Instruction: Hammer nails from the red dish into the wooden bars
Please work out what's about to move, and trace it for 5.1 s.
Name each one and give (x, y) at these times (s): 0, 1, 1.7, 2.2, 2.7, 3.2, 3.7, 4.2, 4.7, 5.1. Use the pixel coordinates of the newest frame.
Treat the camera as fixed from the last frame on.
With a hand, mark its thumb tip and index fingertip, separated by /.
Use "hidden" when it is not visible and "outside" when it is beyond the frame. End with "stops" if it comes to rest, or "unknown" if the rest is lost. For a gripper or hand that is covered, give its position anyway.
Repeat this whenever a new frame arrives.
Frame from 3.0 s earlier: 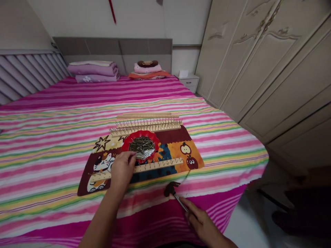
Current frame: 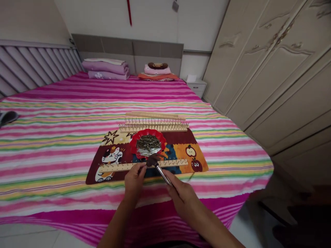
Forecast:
claw hammer: (160, 172) (179, 200) (180, 199) (179, 199) (180, 199) (180, 199) (173, 194) (152, 169) (167, 179) (181, 198)
metal nail: hidden hidden (151, 152) (136, 158) (140, 163) (141, 164) (141, 165) (142, 165) (141, 166) hidden
left hand: (145, 166)/(147, 165) (144, 153)/(148, 155) (147, 156)/(149, 158) (138, 157)/(134, 156) (140, 164)/(139, 165) (141, 164)/(140, 166) (139, 166)/(140, 167) (141, 166)/(142, 167) (140, 168)/(141, 167) (140, 153)/(142, 153)
right hand: (169, 186)/(160, 168) (187, 214)/(180, 200) (187, 212)/(181, 200) (187, 212)/(181, 199) (187, 211)/(181, 199) (187, 211)/(181, 200) (182, 211)/(174, 193) (160, 182)/(152, 164) (175, 196)/(168, 178) (189, 212)/(182, 199)

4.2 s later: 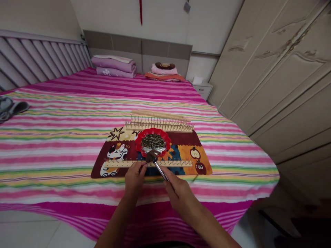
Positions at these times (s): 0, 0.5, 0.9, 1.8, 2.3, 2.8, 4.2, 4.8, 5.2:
claw hammer: (158, 168) (173, 179) (183, 199) (183, 198) (183, 199) (183, 199) (151, 170) (175, 198) (181, 201)
metal nail: hidden hidden hidden (148, 145) (136, 161) (139, 162) (141, 164) (141, 162) hidden
left hand: (145, 164)/(147, 165) (145, 165)/(145, 165) (145, 151)/(147, 151) (148, 147)/(148, 146) (136, 161)/(135, 158) (139, 161)/(137, 161) (140, 165)/(142, 165) (137, 162)/(138, 160) (144, 148)/(146, 149)
right hand: (166, 181)/(159, 163) (180, 196)/(173, 178) (192, 213)/(184, 200) (191, 212)/(184, 199) (192, 212)/(185, 198) (191, 212)/(184, 199) (158, 184)/(151, 166) (184, 214)/(176, 195) (189, 215)/(182, 202)

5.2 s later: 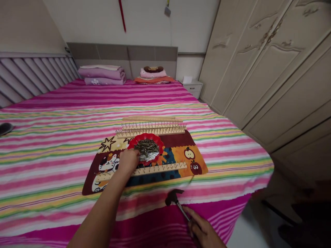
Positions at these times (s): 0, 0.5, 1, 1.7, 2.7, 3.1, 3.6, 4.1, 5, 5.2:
claw hammer: (179, 206) (179, 205) (180, 205) (180, 206) (143, 181) (135, 181) (172, 207) (177, 205) stops
metal nail: hidden (139, 153) (130, 160) (126, 172) (129, 173) (129, 175) (130, 171) hidden hidden hidden
metal nail: hidden hidden hidden hidden hidden hidden hidden hidden (104, 174) (112, 172)
left hand: (137, 156)/(140, 156) (138, 155)/(138, 157) (128, 162)/(129, 157) (126, 171)/(124, 171) (128, 175)/(130, 174) (128, 175)/(130, 174) (127, 167)/(130, 165) (139, 157)/(142, 156) (107, 175)/(104, 173) (114, 174)/(112, 173)
right hand: (188, 220)/(181, 206) (188, 219)/(181, 205) (187, 220)/(181, 205) (188, 220)/(182, 206) (152, 197)/(142, 181) (143, 195)/(133, 177) (181, 222)/(173, 206) (184, 218)/(177, 205) stops

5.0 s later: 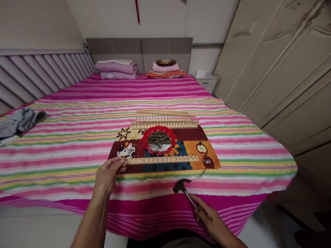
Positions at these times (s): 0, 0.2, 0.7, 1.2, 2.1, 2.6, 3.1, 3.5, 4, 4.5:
claw hammer: (187, 195) (188, 194) (187, 195) (177, 195) (160, 173) (185, 203) (185, 206) (185, 206) (193, 196) (196, 193)
wooden bar with nails: (157, 160) (157, 160) (157, 160) (157, 160) (157, 160) (153, 160) (163, 161) (171, 162) (173, 161) (176, 162)
metal nail: (123, 158) (130, 157) (138, 160) (140, 161) (140, 161) hidden hidden hidden hidden hidden
left hand: (126, 159)/(123, 158) (132, 159)/(129, 159) (139, 159)/(138, 160) (140, 161)/(139, 162) (139, 163)/(140, 162) (120, 161)/(118, 160) unknown
right hand: (194, 206)/(188, 193) (195, 205)/(189, 194) (195, 205)/(188, 194) (187, 211)/(177, 194) (169, 188)/(160, 172) (194, 220)/(184, 202) (194, 223)/(182, 206) (194, 224)/(182, 207) (200, 211)/(193, 195) (203, 206)/(196, 194)

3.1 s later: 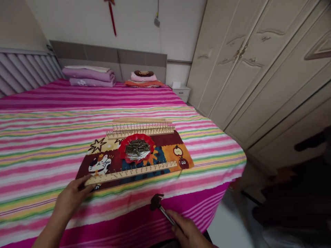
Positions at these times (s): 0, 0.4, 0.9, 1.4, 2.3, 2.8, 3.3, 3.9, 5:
claw hammer: (163, 211) (163, 212) (171, 200) (175, 196) (175, 196) (175, 197) (176, 197) (169, 198) (171, 196)
wooden bar with nails: (142, 170) (151, 169) (152, 168) stops
metal nail: hidden hidden hidden hidden (128, 154) (126, 177) (129, 175) (132, 174) hidden
right hand: (172, 225)/(160, 212) (172, 227)/(161, 213) (177, 212)/(172, 199) (181, 207)/(175, 197) (181, 206)/(177, 196) (181, 207)/(177, 197) (182, 207)/(178, 197) (177, 213)/(170, 198) (179, 209)/(172, 196)

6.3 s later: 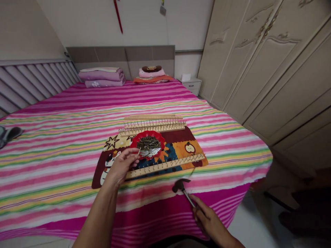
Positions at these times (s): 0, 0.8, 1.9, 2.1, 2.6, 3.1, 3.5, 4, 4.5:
claw hammer: (186, 194) (187, 195) (152, 177) (147, 178) (177, 195) (181, 196) stops
metal nail: (139, 152) (139, 171) (140, 172) (140, 173) hidden hidden hidden hidden hidden
metal nail: hidden hidden hidden hidden hidden hidden (148, 150) (126, 158) (134, 172)
left hand: (139, 155)/(139, 151) (138, 172)/(138, 170) (139, 175)/(141, 173) (139, 175)/(141, 174) (134, 171)/(136, 169) (149, 155)/(152, 154) (148, 152)/(148, 154) (127, 159)/(125, 159) (134, 173)/(133, 173)
right hand: (192, 205)/(187, 194) (192, 206)/(188, 194) (162, 190)/(152, 174) (157, 191)/(146, 174) (185, 208)/(178, 194) (188, 208)/(181, 196) stops

